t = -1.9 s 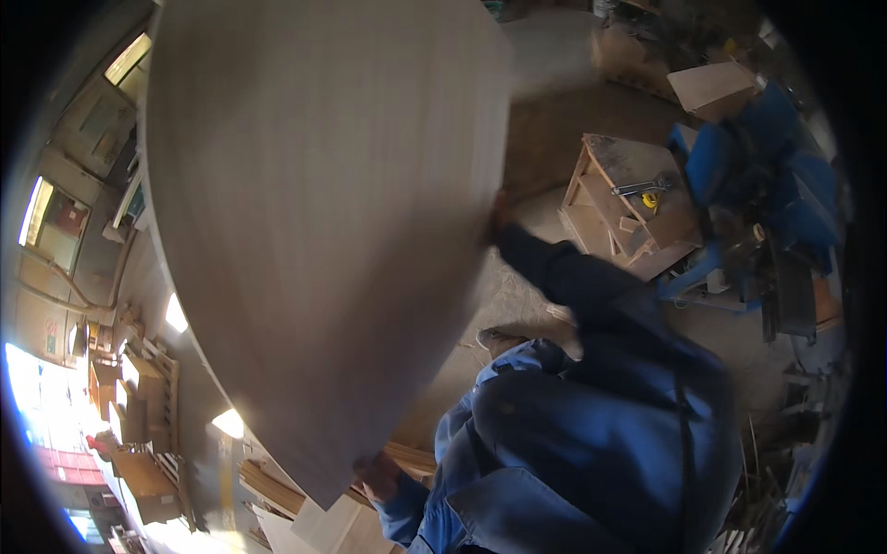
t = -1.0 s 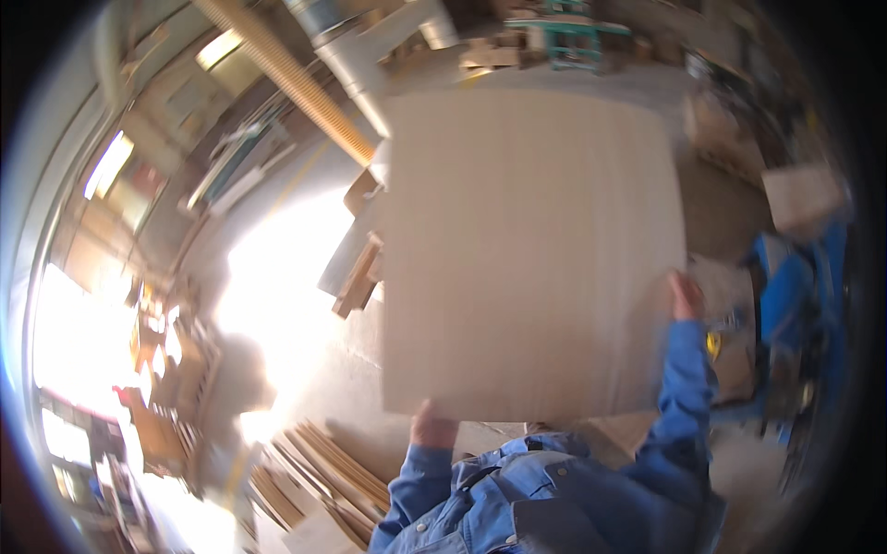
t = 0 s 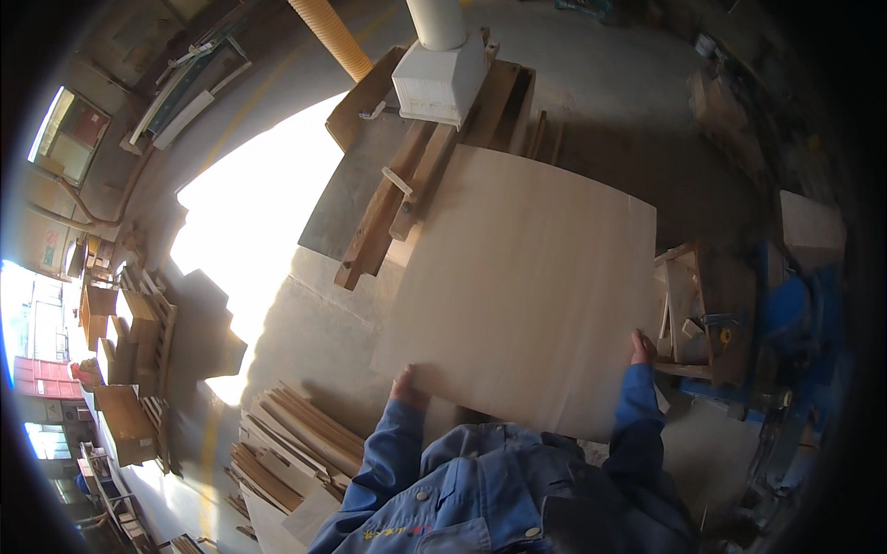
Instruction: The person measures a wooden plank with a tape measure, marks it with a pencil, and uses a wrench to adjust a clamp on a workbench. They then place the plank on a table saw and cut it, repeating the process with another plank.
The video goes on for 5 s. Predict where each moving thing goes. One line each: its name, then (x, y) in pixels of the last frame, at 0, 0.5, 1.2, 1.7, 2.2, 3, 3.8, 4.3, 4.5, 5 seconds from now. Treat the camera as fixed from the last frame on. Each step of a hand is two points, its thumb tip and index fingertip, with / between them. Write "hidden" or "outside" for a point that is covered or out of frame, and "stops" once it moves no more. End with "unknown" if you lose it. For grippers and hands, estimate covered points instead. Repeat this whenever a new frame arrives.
large light wooden panel: (524, 284) (512, 277) (512, 272) (512, 267) (513, 262) (512, 254) (514, 246) (515, 239) (516, 237) (517, 229)
left hand: (406, 369)/(416, 365) (394, 358)/(408, 354) (398, 352)/(407, 350) (401, 343)/(409, 341) (400, 338)/(410, 337) (430, 341)/(445, 340) (431, 333)/(448, 330) (433, 326)/(450, 324) (433, 324)/(450, 321) (436, 314)/(453, 311)
right hand: (634, 331)/(632, 335) (620, 347)/(611, 334) (608, 347)/(609, 334) (607, 338)/(608, 332) (606, 334)/(606, 329) (605, 330)/(605, 326) (605, 321)/(606, 316) (607, 313)/(607, 311) (608, 311)/(609, 308) (609, 300)/(610, 300)

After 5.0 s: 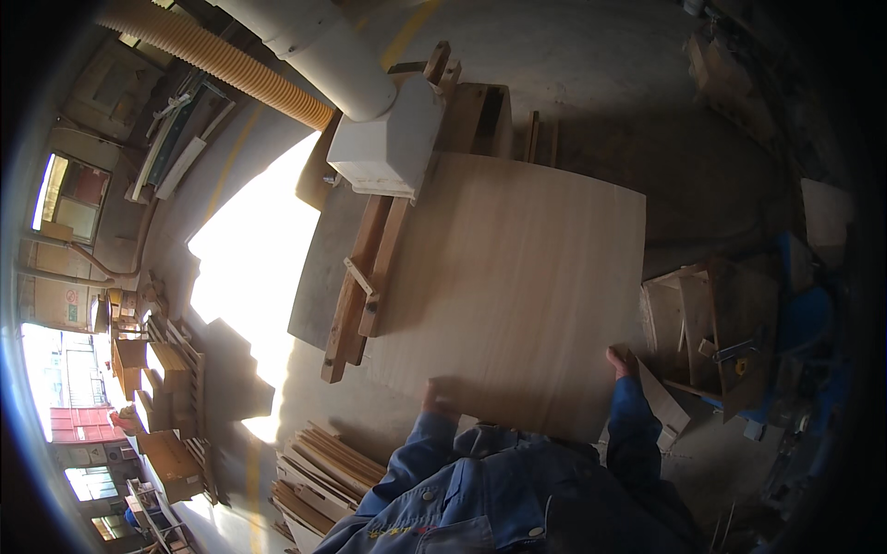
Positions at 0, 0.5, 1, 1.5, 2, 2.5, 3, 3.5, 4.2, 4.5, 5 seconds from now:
large light wooden panel: (504, 284) (506, 274) (508, 264) (510, 255) (513, 246) (514, 240) (518, 227) (521, 219) (524, 215) (525, 209) (525, 201)
left hand: (427, 383)/(444, 377) (428, 370)/(446, 364) (431, 359)/(447, 351) (425, 347)/(443, 340) (425, 336)/(443, 329) (429, 326)/(445, 320) (436, 319)/(449, 311) (441, 319)/(457, 313) (452, 302)/(465, 298) (454, 302)/(469, 300) (455, 293)/(476, 293)
right hand: (609, 348)/(612, 344) (609, 338)/(611, 332) (611, 324)/(613, 319) (612, 313)/(614, 307) (611, 302)/(613, 295) (613, 293)/(614, 284) (620, 281)/(613, 280) (625, 269)/(612, 271) (634, 273)/(623, 275) (635, 257)/(622, 262) (637, 249)/(627, 253)

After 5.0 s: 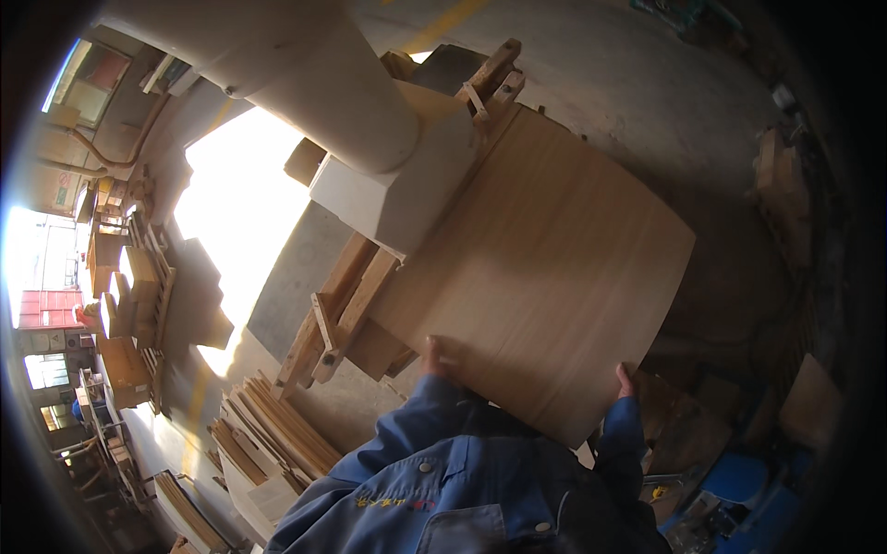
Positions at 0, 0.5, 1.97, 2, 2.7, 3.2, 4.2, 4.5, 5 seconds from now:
large light wooden panel: (534, 266) (541, 256) (542, 240) (541, 240) (541, 229) (547, 222) (567, 214) (579, 217) (578, 211)
narrow wooden strip: hidden hidden hidden hidden (480, 164) (484, 158) (512, 85) (562, 75) (725, 454)
left hand: (424, 339)/(446, 341) (431, 334)/(452, 340) (450, 328)/(469, 330) (451, 328)/(470, 330) (460, 320)/(475, 322) (468, 305)/(486, 309) (481, 287)/(492, 290) (475, 289)/(485, 290) (471, 275)/(485, 273)
right hand: (620, 365)/(610, 358) (635, 354)/(625, 347) (529, 91)/(532, 91) (532, 93)/(534, 93) (531, 91)/(530, 94) (536, 85)/(535, 90) (576, 33)/(577, 37) (631, 20)/(631, 25) (690, 196)/(705, 197)

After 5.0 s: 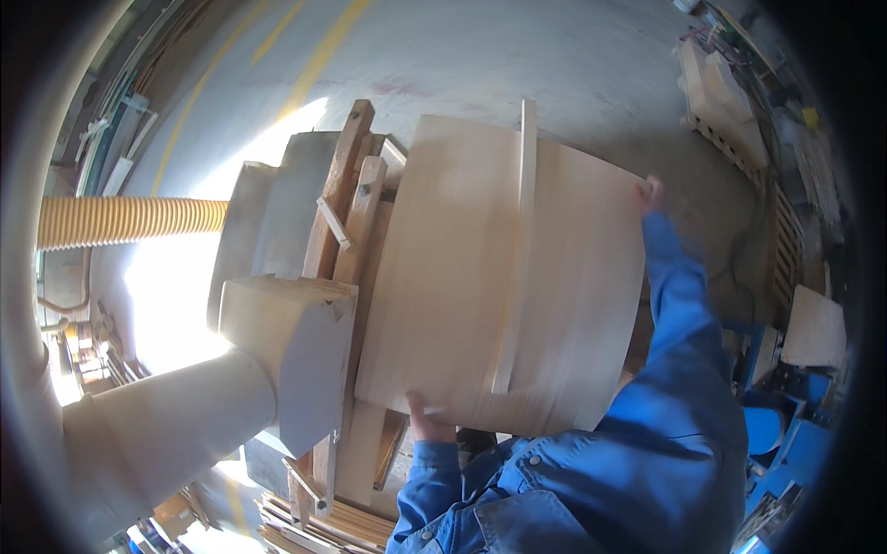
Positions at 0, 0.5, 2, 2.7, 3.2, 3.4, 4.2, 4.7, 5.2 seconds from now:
large light wooden panel: (502, 270) (523, 287) (642, 405) (653, 393) (647, 380) (651, 390) (659, 405) (668, 419) (668, 419)
narrow wooden strip: (523, 242) (523, 242) (523, 242) (523, 242) (523, 242) (523, 242) (523, 242) (676, 379) (683, 422)
yellow tape measure: hidden (680, 479) (673, 477) (676, 478) (697, 457) (699, 450) (697, 473) (679, 484) (665, 493)
left hand: (407, 396)/(423, 378) (401, 395)/(420, 374) (553, 398)/(556, 398) (571, 378)/(574, 375) (566, 364)/(567, 357) (569, 374)/(571, 369) (575, 406)/(573, 409) (627, 435)/(628, 418) (624, 470)/(618, 471)
right hand: (630, 184)/(648, 176) (611, 321)/(607, 325) (644, 465)/(659, 462) (659, 466)/(659, 465) (686, 438)/(683, 431) (688, 433)/(684, 429) (676, 458)/(676, 443) (659, 464)/(654, 454) (647, 472)/(649, 462)

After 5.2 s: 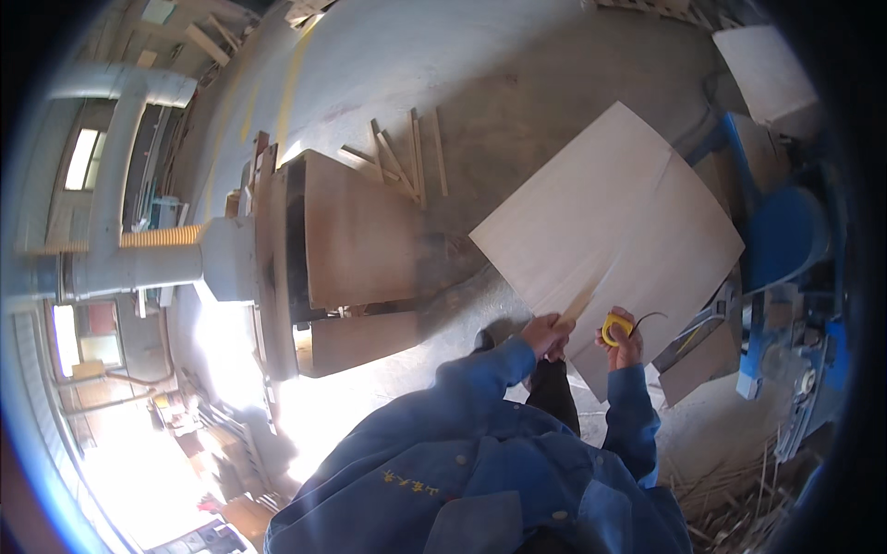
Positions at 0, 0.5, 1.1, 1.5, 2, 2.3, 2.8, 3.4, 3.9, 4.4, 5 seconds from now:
narrow wooden strip: (624, 235) (410, 290) (271, 412) (249, 437) (239, 451) (243, 493) (255, 526) outside outside (332, 537) (356, 526)
yellow tape measure: (615, 330) (529, 378) (413, 451) (386, 435) (394, 456) (392, 460) (392, 468) (391, 515) (390, 502) (404, 513) (415, 514)
left hand: (571, 326)/(569, 331) (503, 384)/(507, 386) (402, 445)/(417, 442) (378, 457)/(387, 452) (374, 467)/(374, 459) (372, 482)/(366, 470) (364, 496)/(358, 496) (348, 532)/(346, 532) (371, 542)/(374, 528) (392, 547)/(402, 525) (407, 540)/(416, 521)
right hand: (614, 326)/(616, 312) (545, 367)/(531, 358) (410, 454)/(406, 442) (387, 434)/(378, 423) (375, 446)/(383, 447) (369, 451)/(385, 459) (377, 470)/(374, 461) (403, 495)/(407, 495) (377, 502)/(383, 502) (401, 522)/(410, 523) (412, 522)/(421, 523)

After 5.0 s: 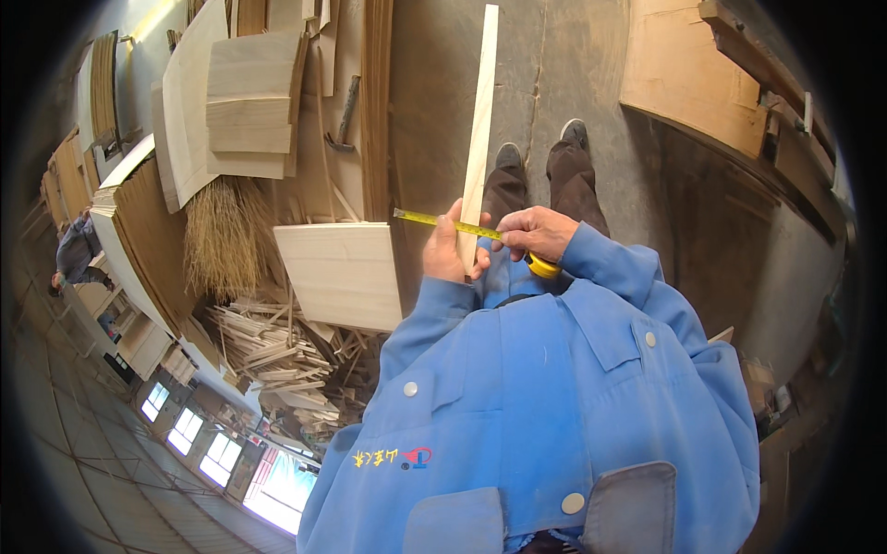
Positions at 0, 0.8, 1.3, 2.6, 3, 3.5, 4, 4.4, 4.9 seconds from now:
narrow wooden strip: (481, 134) (487, 143) (488, 139) (495, 139) stops
left hand: (435, 215)/(463, 199) (440, 220)/(466, 207) (440, 217)/(469, 205) (447, 215)/(474, 205) stops

